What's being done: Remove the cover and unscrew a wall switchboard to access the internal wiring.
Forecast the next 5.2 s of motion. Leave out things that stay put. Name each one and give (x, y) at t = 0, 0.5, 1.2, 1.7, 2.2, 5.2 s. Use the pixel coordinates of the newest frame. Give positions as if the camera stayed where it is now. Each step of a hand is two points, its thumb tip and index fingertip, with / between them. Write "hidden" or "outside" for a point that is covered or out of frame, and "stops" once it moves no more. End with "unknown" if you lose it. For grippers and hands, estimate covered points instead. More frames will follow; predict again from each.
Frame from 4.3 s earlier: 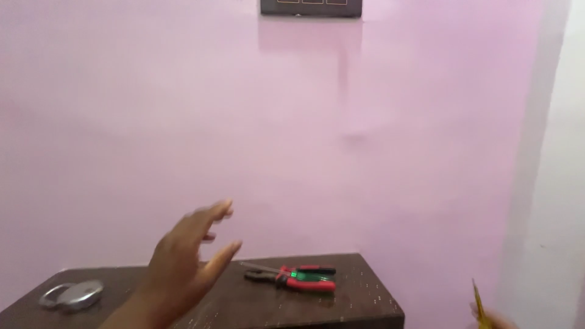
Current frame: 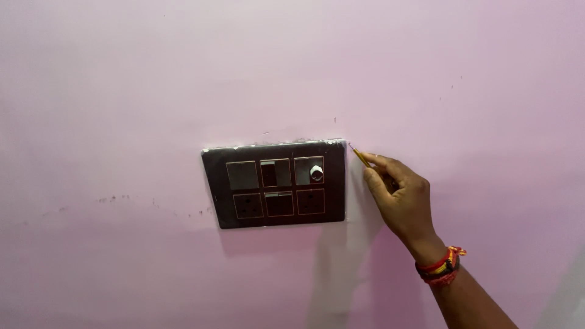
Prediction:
yellow tester screwdriver: (364, 161) (355, 153) (355, 149) (353, 155) (350, 157) hidden
right hand: (366, 172)/(364, 156) (360, 158)/(363, 159) (355, 153)/(365, 157) (353, 159)/(363, 162) (352, 163)/(363, 167) (311, 227)/(296, 226)

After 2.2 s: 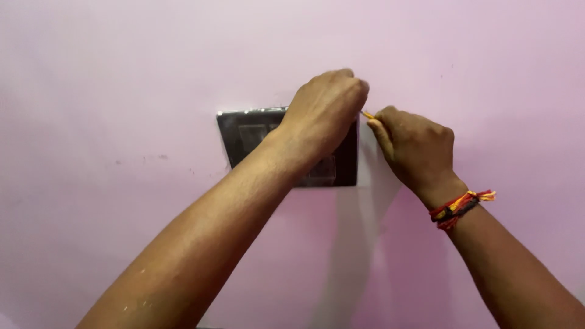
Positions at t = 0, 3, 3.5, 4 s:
right hand: (370, 123)/(383, 128) (325, 190)/(309, 189) (312, 197)/(301, 191) (320, 201)/(301, 192)

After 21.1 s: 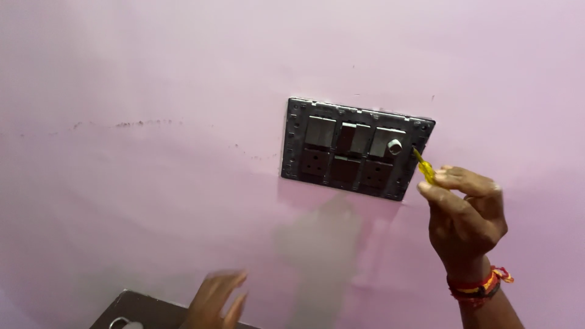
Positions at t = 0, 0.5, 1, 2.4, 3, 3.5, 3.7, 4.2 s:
yellow tester screwdriver: (426, 170) (419, 167) (426, 171) (506, 283) (506, 286) (506, 290) (502, 286) (451, 179)
left hand: (247, 291)/(248, 270) (395, 148)/(398, 150) (409, 149)/(403, 157) (419, 144)/(409, 152) (410, 148)/(399, 150) (408, 143)/(394, 150) (409, 149)/(401, 147) (401, 140)/(398, 146)
right hand: (417, 187)/(423, 185) (414, 185)/(419, 180) (417, 187)/(424, 184) (542, 301)/(557, 294) (543, 304)/(537, 293) (540, 309)/(538, 299) (541, 302)/(557, 293) (456, 193)/(487, 193)

